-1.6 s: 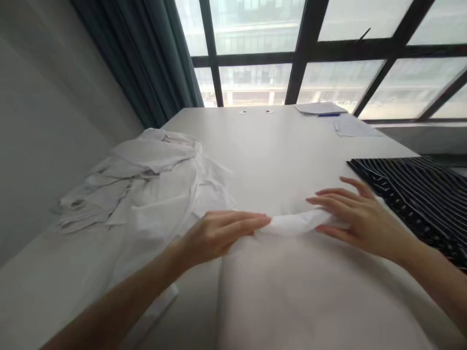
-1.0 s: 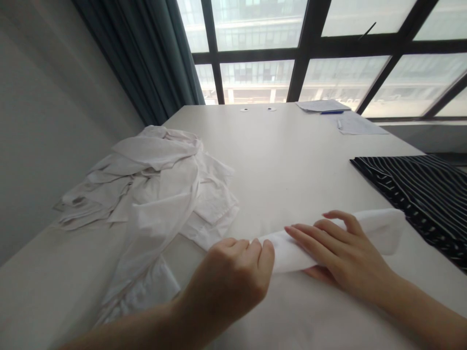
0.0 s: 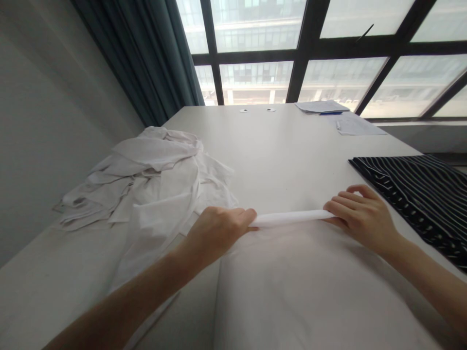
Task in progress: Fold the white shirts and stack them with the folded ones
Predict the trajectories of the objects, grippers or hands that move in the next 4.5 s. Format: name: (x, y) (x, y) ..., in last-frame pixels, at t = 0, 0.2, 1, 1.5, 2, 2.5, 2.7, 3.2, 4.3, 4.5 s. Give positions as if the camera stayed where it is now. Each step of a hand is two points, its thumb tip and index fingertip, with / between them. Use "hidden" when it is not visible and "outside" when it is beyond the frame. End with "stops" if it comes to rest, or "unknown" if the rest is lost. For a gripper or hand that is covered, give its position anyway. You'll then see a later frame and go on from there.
white folded shirt: (306, 282) (307, 279) (302, 271) (300, 276) (300, 277) (299, 274) (301, 275) (298, 270) stops
left hand: (256, 228)/(244, 226) (254, 220)/(240, 217) (243, 209)/(237, 204) (259, 225)/(251, 213) (255, 228)/(245, 216) (253, 222)/(240, 212) (249, 221)/(240, 210) (252, 220)/(255, 200) (270, 253)/(274, 220) (269, 253)/(274, 221)
right hand: (321, 213)/(330, 216) (322, 211)/(337, 214) (327, 202)/(333, 201) (312, 217)/(310, 215) (312, 216)/(317, 211) (317, 215)/(319, 205) (316, 214)/(320, 204) (308, 214)/(301, 200) (303, 227)/(291, 204) (304, 226)/(293, 202)

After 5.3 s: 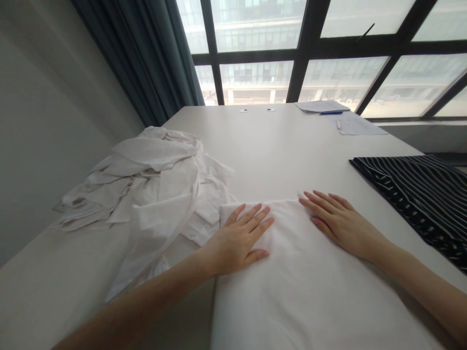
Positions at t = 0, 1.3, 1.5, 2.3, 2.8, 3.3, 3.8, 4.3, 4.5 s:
left hand: (269, 253)/(275, 222) (268, 252)/(275, 220) (268, 252)/(273, 218) (268, 249)/(273, 219) (265, 243)/(273, 221) (248, 218)/(257, 216) (240, 218)/(258, 213) stops

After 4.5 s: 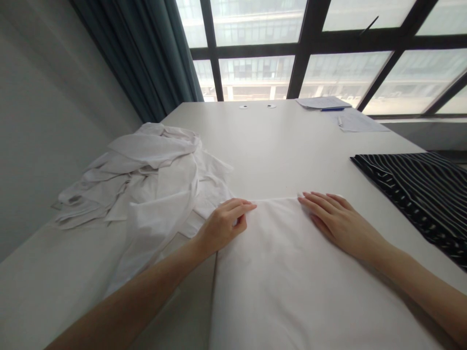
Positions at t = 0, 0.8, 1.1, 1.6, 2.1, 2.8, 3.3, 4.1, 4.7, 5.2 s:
white folded shirt: (298, 267) (298, 267) (298, 267) (298, 267) (301, 277) (307, 279) (297, 267) (293, 260) (288, 227) (290, 230)
left hand: (241, 214)/(259, 208) (257, 240)/(265, 213) (257, 243)/(262, 213) (250, 245)/(254, 211) (235, 209)/(236, 199) (230, 204)/(235, 190) (232, 200)/(234, 191) (252, 255)/(256, 218) (260, 229)/(259, 200) (275, 286)/(282, 240)
right hand: (312, 217)/(298, 199) (305, 222)/(293, 201) (305, 223)/(297, 197) (320, 219)/(321, 193) (332, 209)/(329, 202) (347, 198)/(338, 192) (328, 191)/(325, 189) (308, 224)/(298, 199) (304, 206)/(292, 193) (306, 271)/(286, 239)

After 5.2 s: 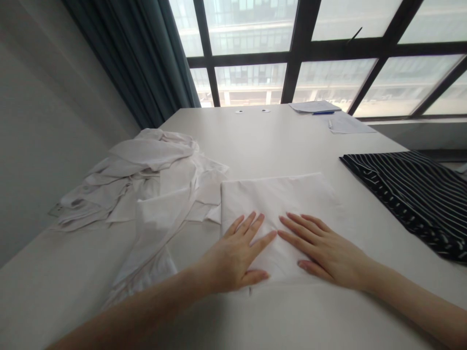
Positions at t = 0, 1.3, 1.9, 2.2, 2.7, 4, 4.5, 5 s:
left hand: (268, 277)/(275, 234) (256, 289)/(257, 290) (265, 310)/(283, 280) (259, 299)/(288, 285) (260, 288)/(289, 288) (225, 204)/(226, 196) (231, 207)/(233, 199) (227, 204)/(231, 198)
right hand: (298, 263)/(278, 233) (319, 284)/(328, 293) (306, 269)/(311, 275) (306, 270)/(308, 270) (331, 203)/(329, 189) (333, 198)/(336, 191) (334, 198)/(335, 192) (334, 202)/(331, 191)

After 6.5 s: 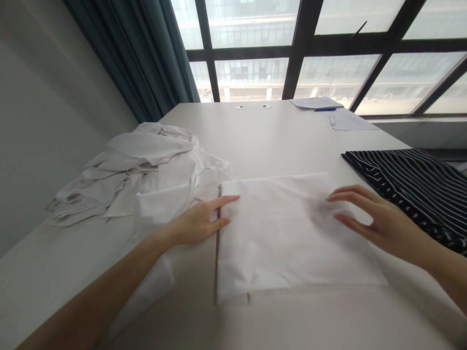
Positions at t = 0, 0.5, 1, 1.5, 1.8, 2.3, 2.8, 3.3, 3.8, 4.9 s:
left hand: (229, 219)/(237, 198) (229, 235)/(242, 221) (226, 231)/(234, 219) (253, 302)/(238, 295) (248, 296)/(238, 296) (233, 290)/(233, 305) (248, 308)/(247, 307) (252, 310)/(274, 291) (249, 309)/(262, 305) (241, 197)/(252, 186)
right hand: (335, 218)/(326, 205) (323, 278)/(327, 288) (319, 300)/(324, 299) (314, 290)/(320, 291) (315, 285)/(318, 292) (314, 285)/(318, 293) (314, 291)/(320, 297) (314, 261)/(308, 266) (305, 272)/(284, 250) (240, 293)/(222, 265)

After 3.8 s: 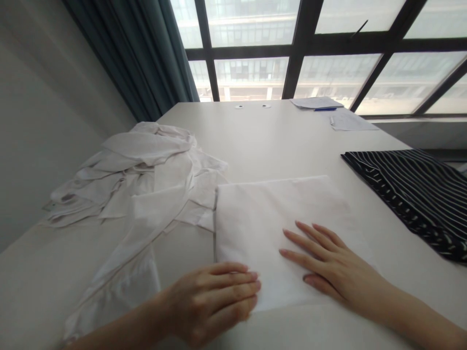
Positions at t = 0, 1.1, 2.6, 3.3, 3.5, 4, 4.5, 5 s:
white folded shirt: (282, 236) (282, 239) (282, 239) (282, 239) (282, 239) (284, 241) (287, 245) (288, 248)
left hand: (244, 315)/(258, 310) (239, 199)/(251, 187) (254, 204)/(248, 182) (245, 219)/(242, 188) (240, 208)/(234, 183) (231, 196)/(233, 181) (221, 182)/(225, 177) (219, 185)/(223, 175)
right hand: (304, 276)/(282, 253) (237, 297)/(218, 268) (271, 208)/(264, 188) (310, 196)/(310, 177) (312, 194)/(314, 176) (323, 188)/(334, 163) (328, 188)/(330, 183) (329, 187)/(331, 182)

